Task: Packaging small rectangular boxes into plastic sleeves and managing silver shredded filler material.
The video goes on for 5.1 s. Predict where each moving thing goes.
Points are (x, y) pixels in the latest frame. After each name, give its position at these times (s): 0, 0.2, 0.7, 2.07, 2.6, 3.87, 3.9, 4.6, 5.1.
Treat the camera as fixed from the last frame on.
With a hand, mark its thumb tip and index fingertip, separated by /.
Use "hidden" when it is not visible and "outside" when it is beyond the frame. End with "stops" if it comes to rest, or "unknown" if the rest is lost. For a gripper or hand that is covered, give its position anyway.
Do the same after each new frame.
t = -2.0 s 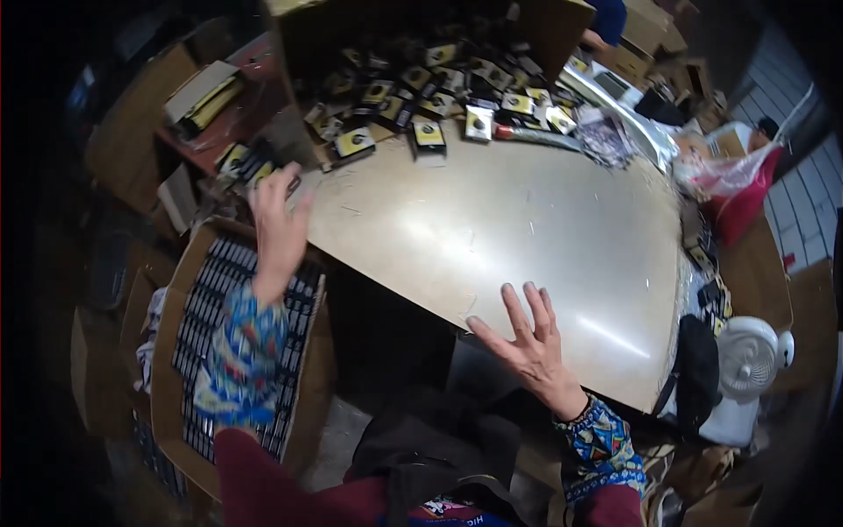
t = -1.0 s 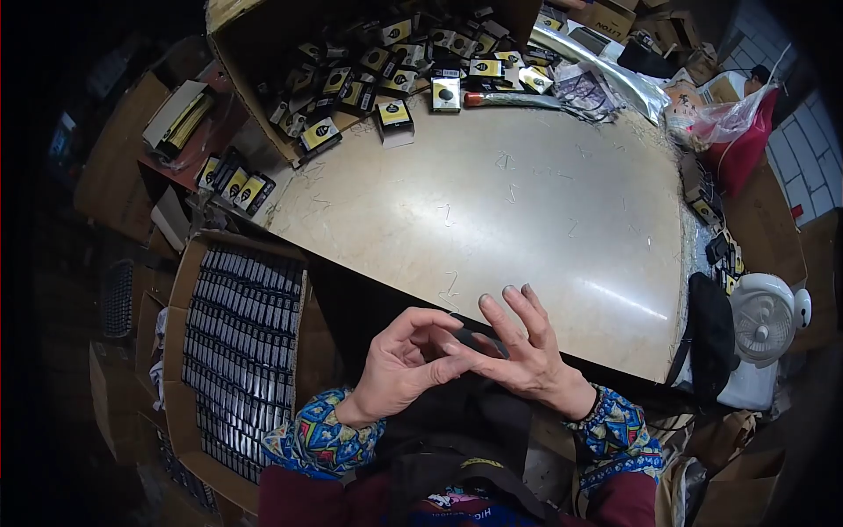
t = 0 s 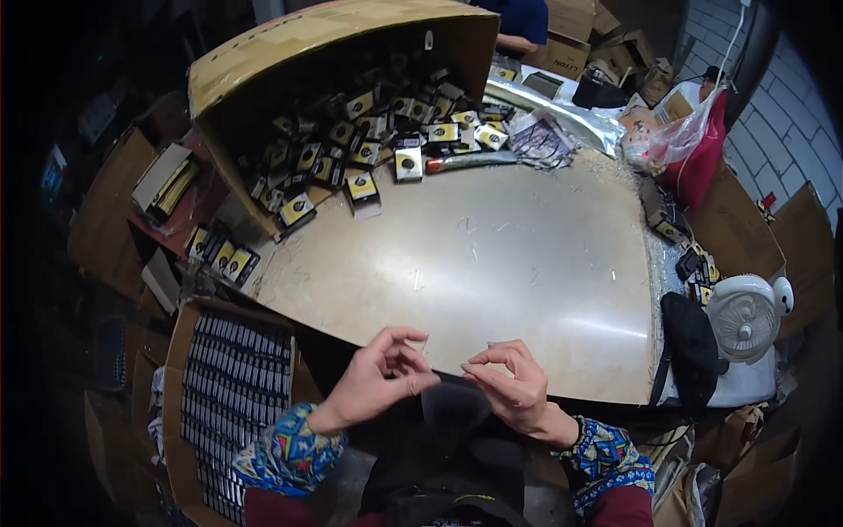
hand rake with red-tipped handle: (485, 158) (485, 158) (482, 167) (691, 506) (686, 484) (719, 455) (721, 455) (720, 456) (714, 457)
left hand: (429, 376)/(423, 335) (433, 229)/(430, 213) (456, 184)/(445, 173) (641, 476)/(649, 473) (654, 482)/(666, 474) (696, 462)/(686, 448) (700, 459)/(690, 445) (697, 458)/(688, 450) (694, 458)/(684, 448)
right hand: (471, 378)/(466, 367) (491, 363)/(489, 354) (552, 368)/(556, 357) (712, 497)/(704, 503) (692, 480)/(693, 468) (648, 479)/(645, 483) (647, 478)/(643, 481) (655, 452)/(652, 452) (663, 458)/(667, 454)

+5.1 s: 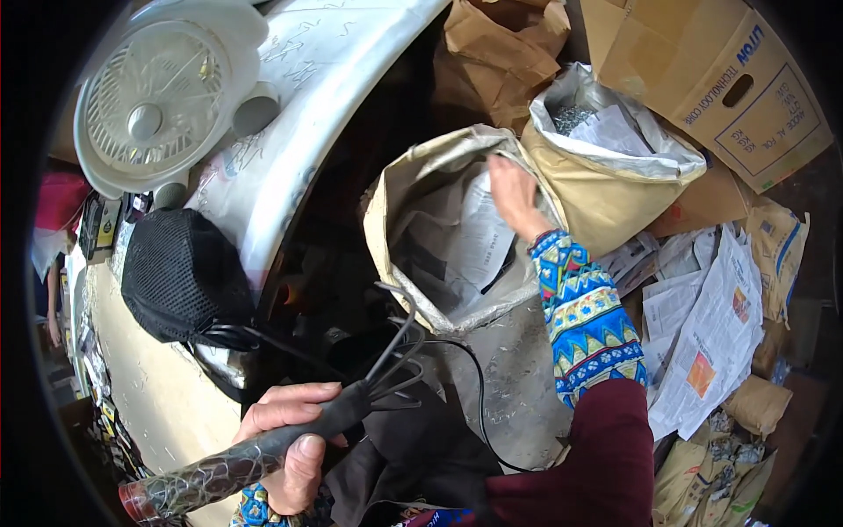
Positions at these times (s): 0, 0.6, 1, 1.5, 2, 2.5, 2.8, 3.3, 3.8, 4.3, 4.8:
hand rake with red-tipped handle: (306, 435) (291, 418) (308, 414) (315, 424) (328, 479) (401, 473) (420, 478) (437, 483) (449, 490) (463, 451) (455, 422)
newspaper sheet with blue photo: (472, 235) (440, 235) (447, 234) (459, 230) (664, 199) (748, 306) (741, 316) (732, 332) (718, 328) (712, 323) (710, 319)
left hand: (311, 441)/(304, 405) (271, 430)/(268, 397) (289, 424)/(282, 396) (297, 437)/(289, 406) (318, 484)/(313, 437) (379, 478)/(390, 438) (406, 480)/(413, 442) (432, 487)/(434, 450) (448, 486)/(454, 460) (453, 450)/(456, 427) (441, 426)/(437, 398)
right hand: (487, 171)/(483, 162) (436, 259)/(432, 257) (434, 230)/(431, 225) (467, 189)/(461, 183) (766, 267)/(776, 255) (726, 341)/(732, 334) (711, 328)/(732, 329) (705, 324)/(717, 322) (696, 313)/(694, 318) (717, 284)/(717, 290) (708, 280)/(707, 284)

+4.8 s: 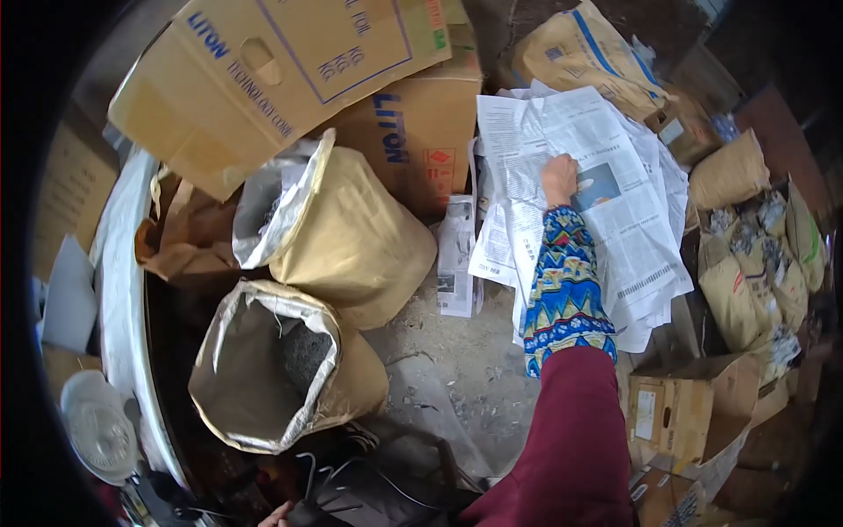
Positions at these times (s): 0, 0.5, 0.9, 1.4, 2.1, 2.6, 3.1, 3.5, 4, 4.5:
hand rake with red-tipped handle: (300, 511) (308, 515) (314, 522) outside outside outside outside outside outside (256, 440)
left hand: (277, 517)/(279, 501) (289, 520)/(290, 506) (296, 525)/(296, 511) (297, 526)/(299, 513) outside/(290, 524) outside/(292, 522) outside/(300, 521) outside/(303, 522) outside/(317, 525) (300, 453)/(301, 452)
right hand: (554, 165)/(558, 168) (555, 165)/(559, 164) (556, 167)/(553, 162) (456, 173)/(456, 168) (560, 203)/(563, 187) (577, 215)/(574, 205) (576, 192)/(580, 189) (574, 192)/(576, 187) (538, 177)/(537, 165) (246, 508)/(174, 425)

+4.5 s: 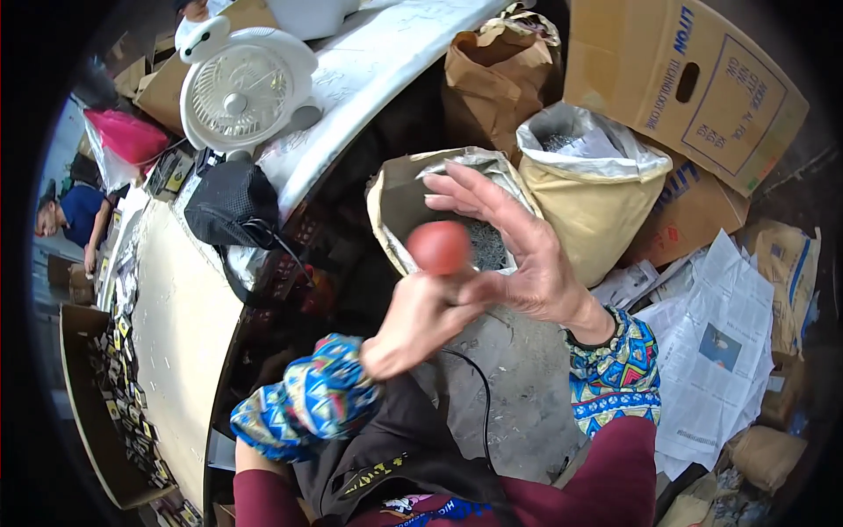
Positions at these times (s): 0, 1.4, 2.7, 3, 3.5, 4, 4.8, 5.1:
hand rake with red-tipped handle: (444, 257) (410, 321) (453, 261) (472, 187) (472, 211) (480, 219) (476, 238) (487, 235)
tangled clump of silver metal strands: (482, 245) (482, 245) (482, 245) (482, 245) (466, 240) (444, 232) (453, 240) (457, 237)
left hand: (477, 303)/(470, 302) (320, 402)/(324, 395) (370, 355)/(375, 331) (401, 294)/(411, 251) (395, 311)/(401, 296) (391, 310)/(401, 289) (329, 407)/(328, 388) (296, 425)/(297, 412)
right hand: (466, 300)/(457, 173) (379, 424)/(339, 405) (436, 292)/(425, 268) (461, 141)/(468, 140) (455, 194)/(459, 211) (508, 180)/(510, 203) (479, 189)/(489, 206) (490, 192)/(499, 212)

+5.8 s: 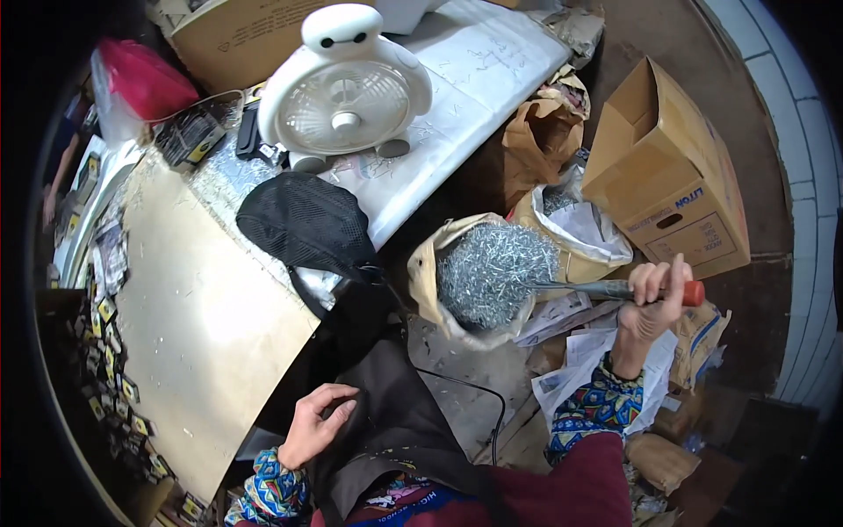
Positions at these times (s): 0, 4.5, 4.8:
left hand: (353, 406)/(355, 392) (143, 428)/(154, 323) (106, 336)/(106, 315)

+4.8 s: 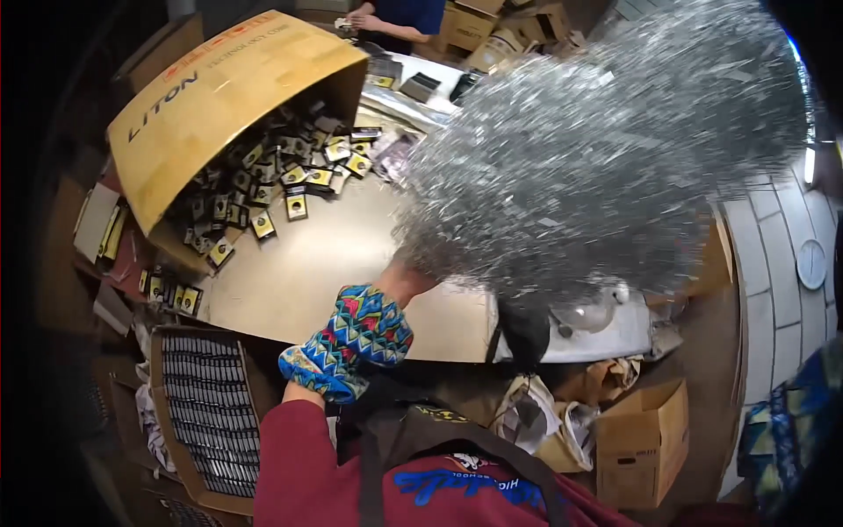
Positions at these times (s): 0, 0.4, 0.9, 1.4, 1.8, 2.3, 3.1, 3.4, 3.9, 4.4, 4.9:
hand rake with red-tipped handle: hidden (553, 165) (525, 206) (530, 218) (523, 218) (528, 224) (538, 246) (538, 240) stops
tangled clump of silver metal strands: (586, 165) (399, 204) (409, 206) stops
bunch of small black and yellow boxes: (310, 169) (310, 169) (310, 169) (339, 151) (341, 149) (316, 159) (318, 160) (326, 155) (290, 177) (302, 157) (286, 178)
left hand: (429, 219)/(453, 222) (330, 228)/(335, 229) (355, 216)/(354, 220) (338, 172)/(336, 164) (371, 151)/(380, 128) (329, 165)/(329, 164) (371, 187)/(371, 186) (362, 178)/(364, 163) (285, 185)/(286, 177) (363, 154)/(365, 134) (288, 179)/(297, 165)

